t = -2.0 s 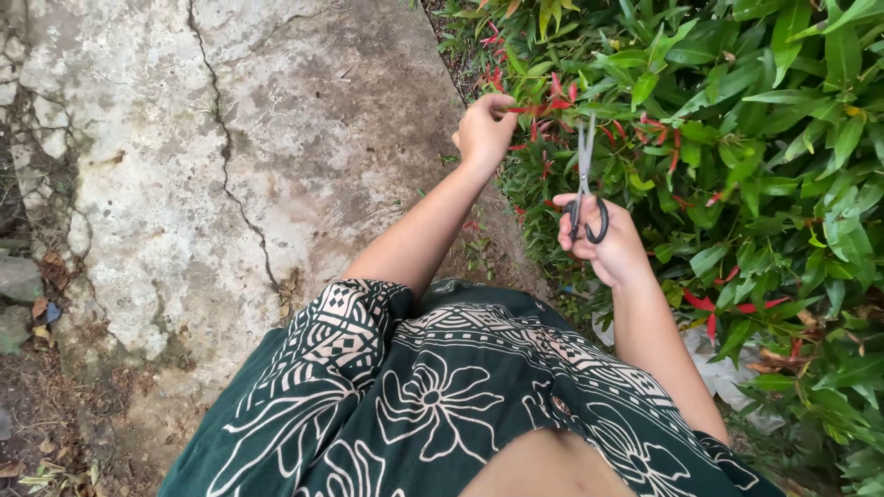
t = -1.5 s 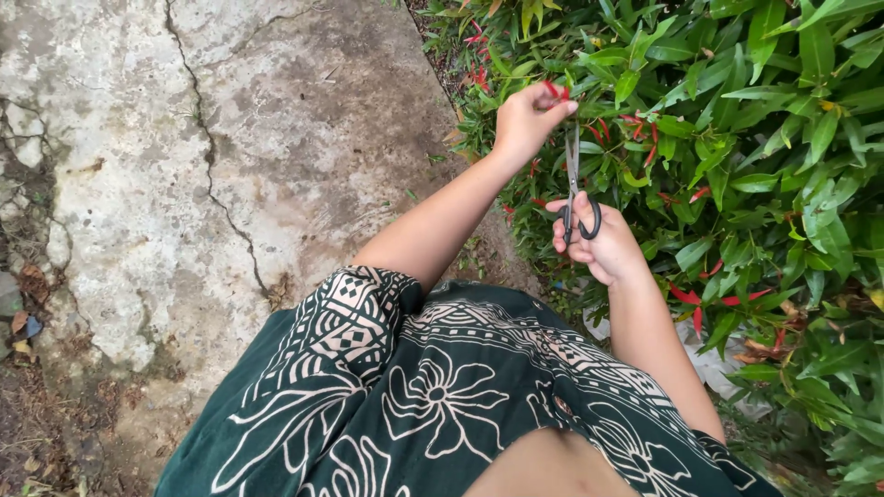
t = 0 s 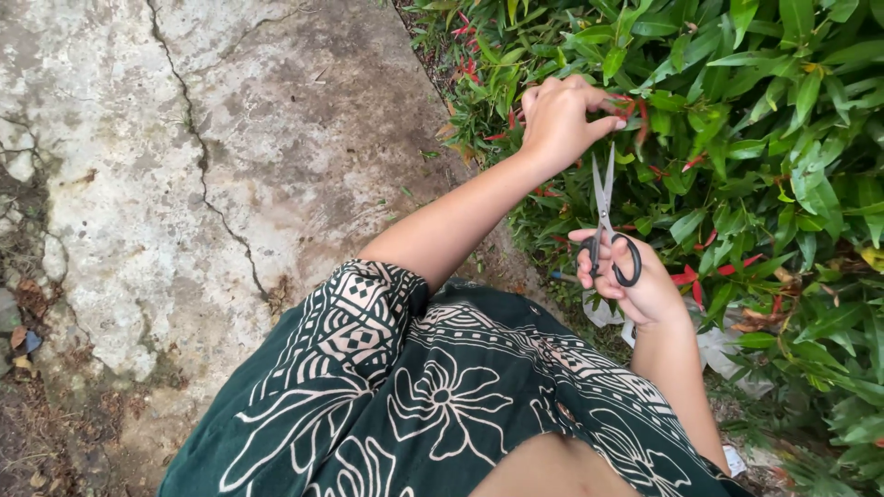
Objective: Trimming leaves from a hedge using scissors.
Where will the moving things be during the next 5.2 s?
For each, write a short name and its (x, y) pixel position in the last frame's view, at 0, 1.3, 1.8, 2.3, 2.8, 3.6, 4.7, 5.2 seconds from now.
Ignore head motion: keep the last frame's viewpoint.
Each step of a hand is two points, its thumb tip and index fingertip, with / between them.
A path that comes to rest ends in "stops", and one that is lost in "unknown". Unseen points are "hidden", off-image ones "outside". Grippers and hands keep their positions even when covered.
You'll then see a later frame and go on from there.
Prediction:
black-handled scissors: (605, 225) (692, 233) (689, 225) (677, 178) (661, 184) (544, 63) outside outside
left hand: (622, 125)/(612, 109) (656, 105)/(622, 113) (696, 138)/(690, 129) (670, 126)/(668, 120) (646, 97)/(642, 87) outside outside outside
right hand: (621, 237)/(576, 236) (711, 290)/(648, 238) (701, 262)/(647, 231) (680, 208)/(645, 200) (651, 218)/(624, 184) (550, 89)/(530, 76) outside (505, 15)/(499, 13)

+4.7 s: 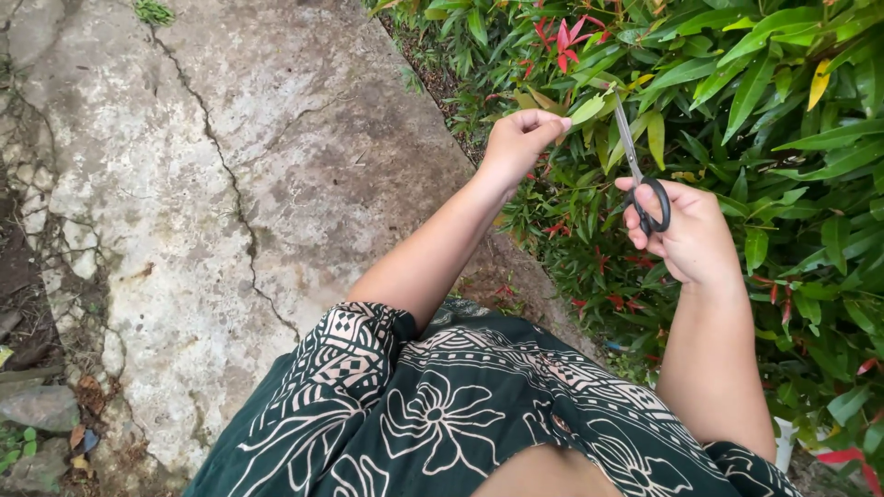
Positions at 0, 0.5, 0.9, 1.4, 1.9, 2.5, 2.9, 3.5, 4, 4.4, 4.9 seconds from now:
black-handled scissors: (635, 168) (645, 188) (690, 211) (658, 194) (645, 182) (660, 175) (642, 129) (622, 115) (664, 107) (656, 106) (664, 103)
light green leaf: (656, 137) (656, 137) (656, 137) (617, 133) (601, 132) hidden hidden hidden hidden hidden hidden
left hand: (565, 123)/(564, 129) (573, 133)/(551, 142) (641, 130)/(624, 144) (608, 122)/(598, 135) (593, 123)/(586, 136) (578, 62)/(570, 49) (590, 5)/outside (584, 24)/(577, 19) (569, 32)/(571, 6) (576, 29)/outside (567, 24)/outside
right hand: (641, 188)/(622, 184) (649, 220)/(630, 204) (711, 247)/(660, 224) (660, 214)/(638, 212) (649, 202)/(631, 199) (674, 207)/(630, 194) (654, 159)/(615, 155) (623, 140)/(602, 141) (694, 142)/(630, 136) (673, 135)/(626, 133) (700, 144)/(625, 135)

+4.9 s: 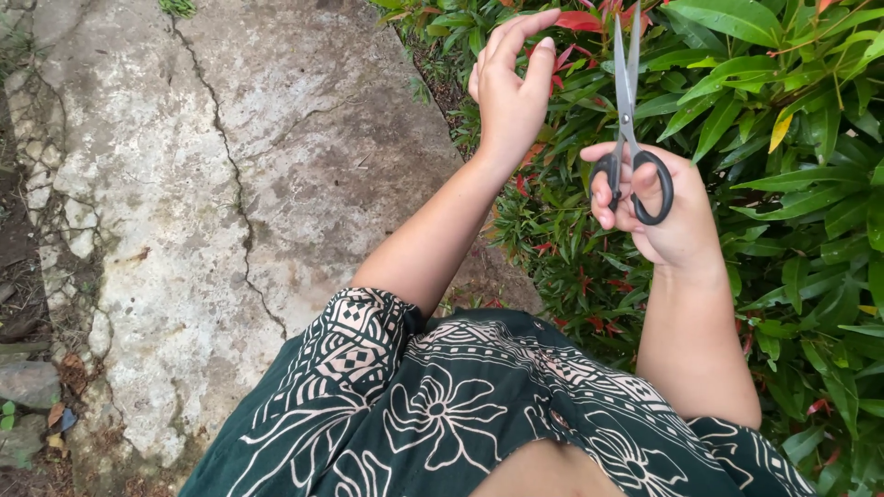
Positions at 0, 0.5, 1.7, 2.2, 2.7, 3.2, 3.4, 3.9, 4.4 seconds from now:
black-handled scissors: (626, 127) (614, 112) (583, 135) (595, 104) (583, 145) (599, 162) (599, 140) (591, 120) (586, 172)
left hand: (545, 45)/(551, 17) (531, 46)/(534, 18) (465, 47)/(459, 29) (465, 56)/(459, 38) (481, 56)/(477, 38) (548, 62)/(544, 65) (581, 61)/(574, 77) (567, 68)/(561, 83) (532, 84)/(529, 88)
right hand: (651, 169)/(593, 155) (646, 144)/(578, 145) (615, 166)/(551, 163) (627, 115)/(567, 133) (592, 168)/(555, 172) (592, 180)/(575, 186) (599, 158)/(575, 171) (582, 138)/(571, 152) (583, 195)/(564, 191)

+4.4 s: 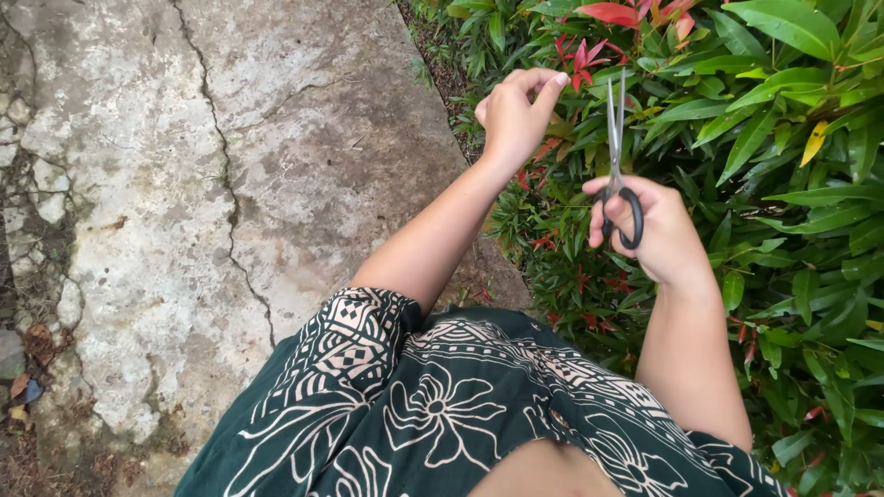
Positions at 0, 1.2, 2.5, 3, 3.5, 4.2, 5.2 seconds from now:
black-handled scissors: (615, 173) (665, 191) (705, 226) (723, 216) (710, 200) (748, 241) (808, 260)
left hand: (565, 78)/(558, 82) (617, 75)/(611, 72) (650, 87)/(637, 80) (685, 104)/(664, 111) (669, 102)/(663, 100) (732, 168)/(710, 164) (764, 115)/(744, 88)
right hand: (612, 196)/(588, 190) (668, 225)/(626, 208) (697, 272)/(662, 235) (721, 242)/(678, 233) (691, 229)/(675, 225) (731, 272)/(708, 260) (771, 309)/(754, 255)

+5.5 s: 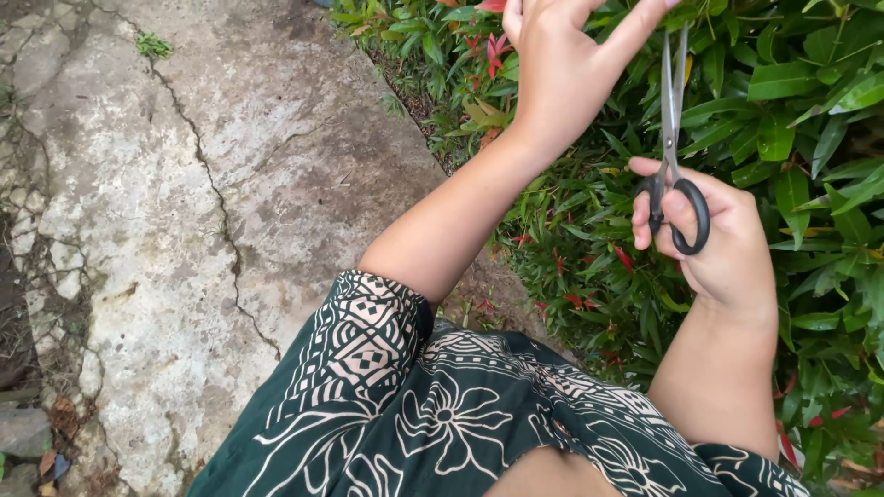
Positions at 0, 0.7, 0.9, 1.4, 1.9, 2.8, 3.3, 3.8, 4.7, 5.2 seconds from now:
black-handled scissors: (670, 152) (651, 113) (645, 121) (617, 145) (620, 101) (606, 128) (608, 154) (578, 112) (615, 143) (624, 128)
right hand: (669, 195)/(640, 168) (652, 155)/(624, 133) (640, 163)/(619, 140) (624, 184)/(591, 161) (618, 137)/(592, 123) (597, 161)/(583, 150) (615, 202)/(580, 171) (572, 154)/(550, 137) (604, 190)/(584, 157) (655, 176)/(582, 151)

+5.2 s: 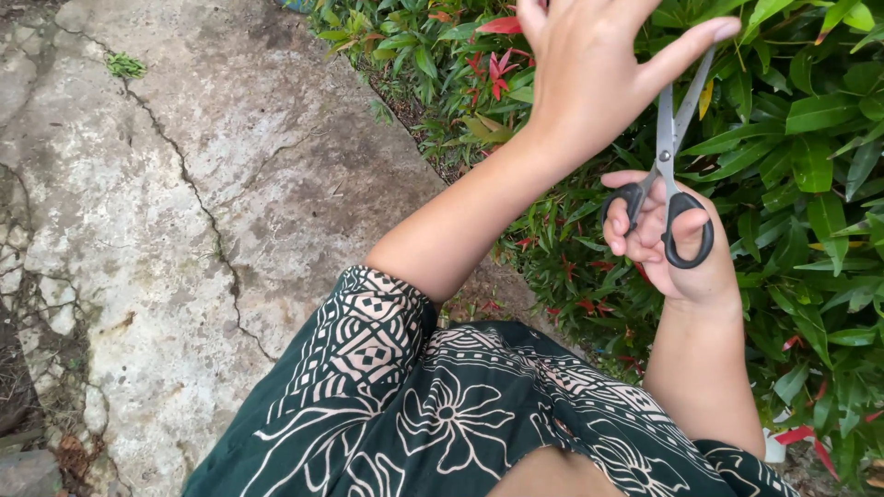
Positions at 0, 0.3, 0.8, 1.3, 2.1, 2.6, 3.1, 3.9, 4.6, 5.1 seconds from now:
black-handled scissors: (664, 162) (662, 151) (636, 154) (688, 249) (710, 223) (686, 242) (730, 251) (643, 213) (605, 170) (606, 249)
left hand: (717, 32)/outside (664, 49)/(658, 31) (628, 78)/(618, 62) (617, 129)/(586, 137) (704, 135)/(683, 134) (661, 155)/(657, 140) (709, 181)/(695, 179) (582, 140)/(563, 150) (574, 112)/(567, 122) (562, 148)/(550, 146)
right hand: (710, 219)/(613, 179) (708, 210)/(609, 175) (639, 202)/(602, 182) (675, 296)/(655, 249) (693, 261)/(673, 231) (662, 277)/(653, 248) (724, 287)/(691, 262) (629, 246)/(616, 235) (587, 198)/(582, 192) (590, 298)/(587, 250)

